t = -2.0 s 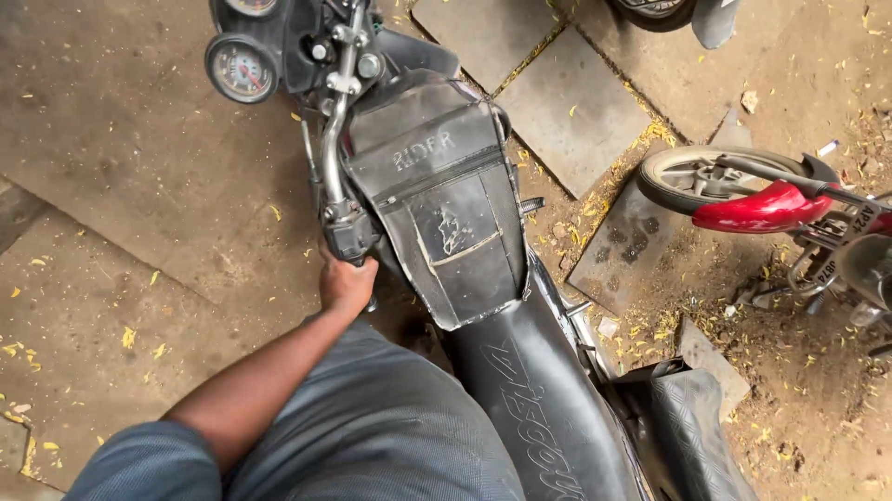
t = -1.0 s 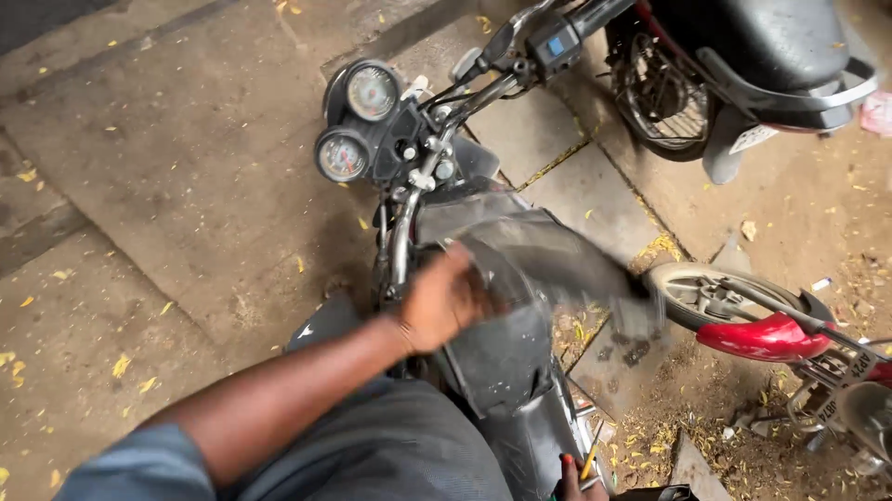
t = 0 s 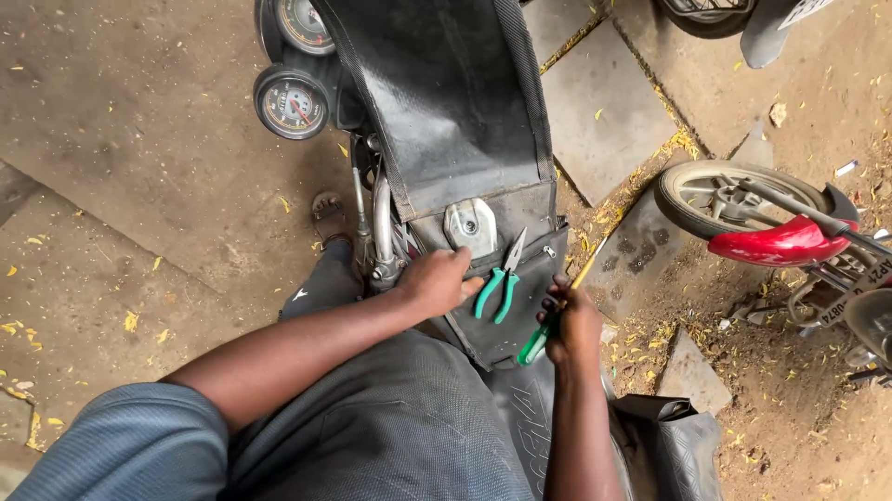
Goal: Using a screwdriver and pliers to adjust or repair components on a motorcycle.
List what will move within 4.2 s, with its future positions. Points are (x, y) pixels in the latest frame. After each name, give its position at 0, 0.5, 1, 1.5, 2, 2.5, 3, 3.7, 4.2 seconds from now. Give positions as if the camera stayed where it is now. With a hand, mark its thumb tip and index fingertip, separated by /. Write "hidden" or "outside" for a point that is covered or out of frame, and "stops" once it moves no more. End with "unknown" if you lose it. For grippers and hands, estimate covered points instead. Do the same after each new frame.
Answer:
green and yellow screwdriver: (560, 303) (457, 312) (452, 283) (450, 271) (449, 273) (448, 258) (445, 256) stops
left hand: (480, 281)/(459, 264) (444, 319)/(469, 283) (446, 297)/(473, 274) (441, 287)/(465, 266) (445, 287)/(465, 265) (449, 275)/(464, 257) (444, 281)/(457, 266) (476, 268)/(465, 267) (475, 264)/(458, 265)
right hand: (561, 284)/(554, 281) (460, 354)/(470, 319) (425, 315)/(463, 277) (411, 293)/(455, 258) (411, 288)/(452, 253) (409, 264)/(439, 255) (402, 280)/(432, 264) (411, 268)/(440, 256) (409, 267)/(436, 255)

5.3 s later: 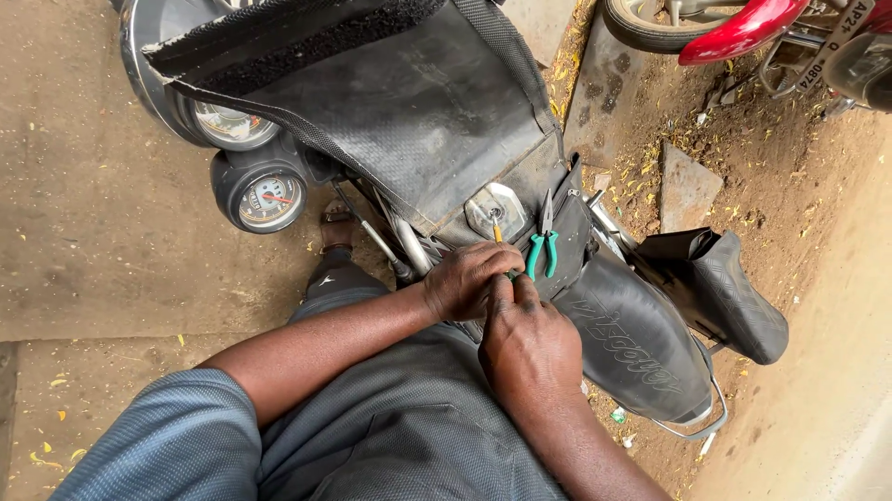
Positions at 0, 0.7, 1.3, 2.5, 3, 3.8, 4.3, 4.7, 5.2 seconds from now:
green and yellow screwdriver: (505, 270) (507, 269) (504, 258) (496, 273) (494, 286) (489, 280) (469, 261) (503, 241) (520, 224)
left hand: (515, 291)/(517, 266) (516, 289)/(516, 266) (514, 286)/(510, 265) (521, 277)/(501, 263) (509, 277)/(495, 268) (511, 277)/(501, 269) (502, 242)/(491, 250) (502, 237)/(490, 249) (500, 231)/(493, 243)
right hand: (503, 318)/(511, 288) (504, 320)/(512, 286) (493, 313)/(509, 284) (429, 343)/(516, 252) (465, 340)/(500, 286) (464, 337)/(490, 296) (451, 301)/(471, 260) (427, 311)/(461, 236) (365, 274)/(408, 161)

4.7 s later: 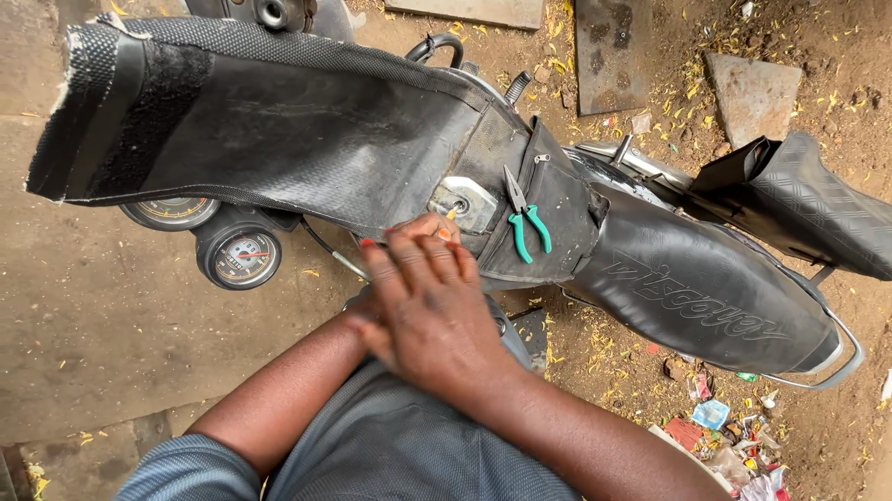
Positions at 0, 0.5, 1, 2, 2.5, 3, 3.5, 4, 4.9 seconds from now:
green and yellow screwdriver: (435, 237) (451, 214) (450, 220) (411, 233) (430, 234) (442, 238) (443, 254) (440, 256) (487, 235)
left hand: (446, 230)/(447, 244) (444, 225)/(448, 238) (455, 254)/(447, 260) (444, 229)/(426, 190) (446, 229)/(428, 182) (437, 227)/(431, 185) (448, 244)/(458, 203) (446, 248)/(458, 208) (441, 219)/(421, 211)
right hand: (352, 329)/(364, 249) (287, 309)/(292, 195) (304, 352)/(313, 245) (376, 261)/(381, 231) (383, 260)/(387, 248) (411, 282)/(415, 269) (434, 292)/(434, 284) (416, 295)/(422, 284) (514, 277)/(503, 230)

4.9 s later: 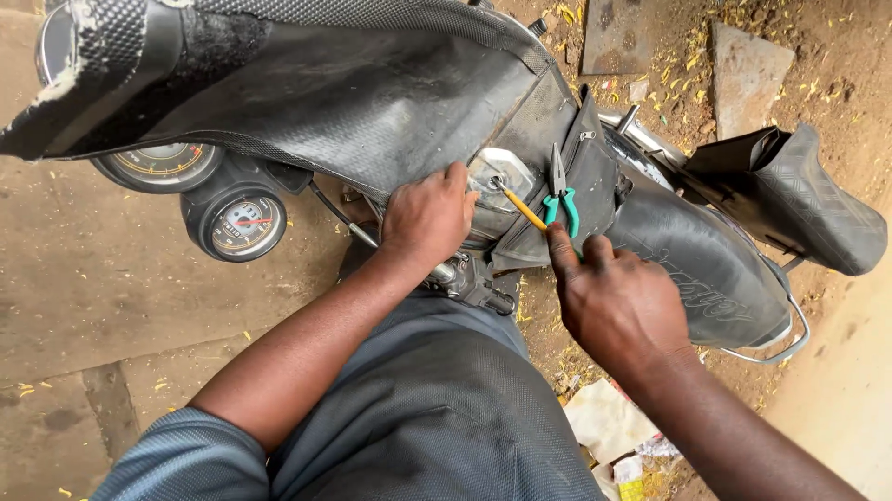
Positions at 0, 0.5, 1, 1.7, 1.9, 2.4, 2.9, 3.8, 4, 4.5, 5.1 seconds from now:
green and yellow screwdriver: (541, 227) (537, 241) (530, 242) (505, 234) (505, 235) (489, 224) (488, 217) (488, 220) (502, 232) (512, 249) (524, 237)
left hand: (477, 198)/(456, 186) (475, 191)/(454, 180) (472, 192)/(457, 173) (464, 196)/(465, 155) (461, 195)/(465, 160) (473, 217)/(476, 245) (482, 208)/(482, 231) (471, 191)/(465, 209) (453, 151)/(454, 151) (462, 168)/(457, 146) (459, 149)/(459, 154)
right hand: (569, 277)/(558, 223) (547, 268)/(550, 247) (535, 274)/(543, 256) (499, 262)/(510, 238) (499, 261)/(511, 236) (495, 245)/(503, 237) (495, 243)/(512, 214) (471, 250)/(496, 232) (516, 256)/(504, 233) (498, 282)/(521, 257) (517, 272)/(523, 264)

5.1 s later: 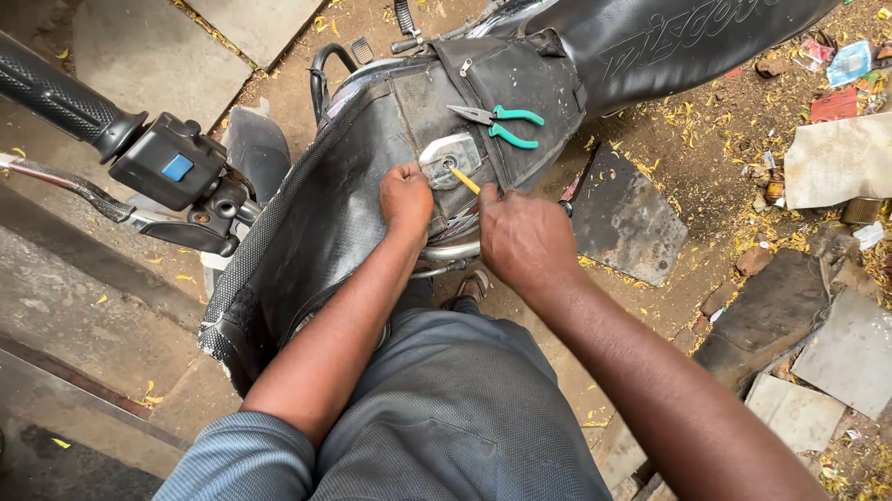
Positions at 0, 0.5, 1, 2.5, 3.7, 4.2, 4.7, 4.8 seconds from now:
green and yellow screwdriver: (479, 192) (479, 184) (482, 184) (474, 170) (477, 195) (498, 213) (498, 196) (498, 194)
left hand: (417, 172)/(422, 171) (429, 166)/(418, 172) (428, 163)/(413, 168) (425, 169)/(411, 162) (422, 167)/(404, 158) (424, 170)/(406, 176) (475, 180)/(490, 191) (474, 181)/(488, 190)
right hand: (496, 216)/(500, 204) (497, 209)/(488, 183) (490, 195)/(491, 184) (486, 183)/(484, 173) (481, 208)/(482, 189) (508, 234)/(501, 210) (525, 213)/(512, 191) (523, 215)/(511, 192)

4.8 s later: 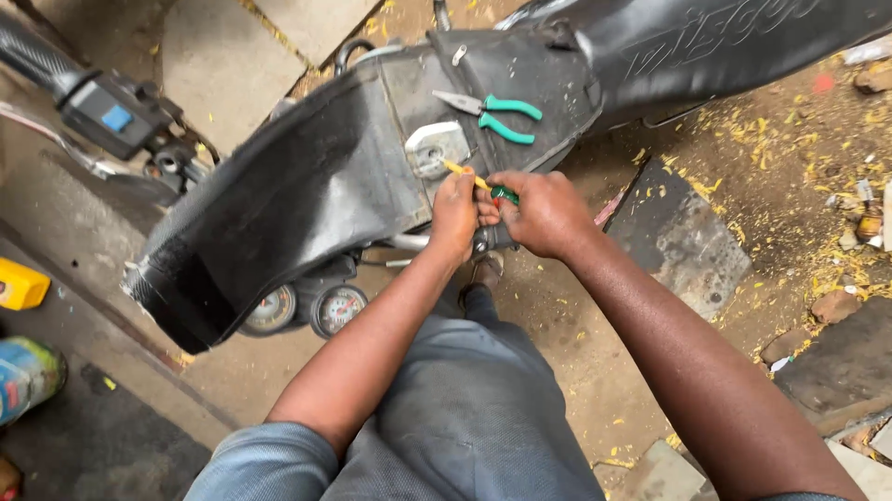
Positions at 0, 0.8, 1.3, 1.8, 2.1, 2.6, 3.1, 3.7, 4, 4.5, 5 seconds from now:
green and yellow screwdriver: (485, 185) (484, 190) (482, 189) (488, 207) (487, 206) (476, 227) (475, 225) (461, 233) (451, 227) (475, 219) (473, 229)
left hand: (466, 172)/(482, 183) (469, 175)/(477, 183) (472, 174)/(481, 187) (496, 229)/(512, 180) (496, 220)/(511, 188) (490, 228)/(497, 206) (486, 230)/(483, 224) (469, 245)/(472, 232) (453, 256)/(458, 235) (487, 227)/(485, 211) (480, 243)/(476, 225)
right hand: (500, 206)/(491, 181) (502, 204)/(495, 180) (504, 206)/(498, 183) (499, 232)/(516, 205) (504, 224)/(532, 189) (525, 258)/(570, 183) (541, 266)/(587, 195) (566, 337)/(592, 254) (438, 304)/(473, 229) (506, 236)/(525, 190) (610, 298)/(623, 220)

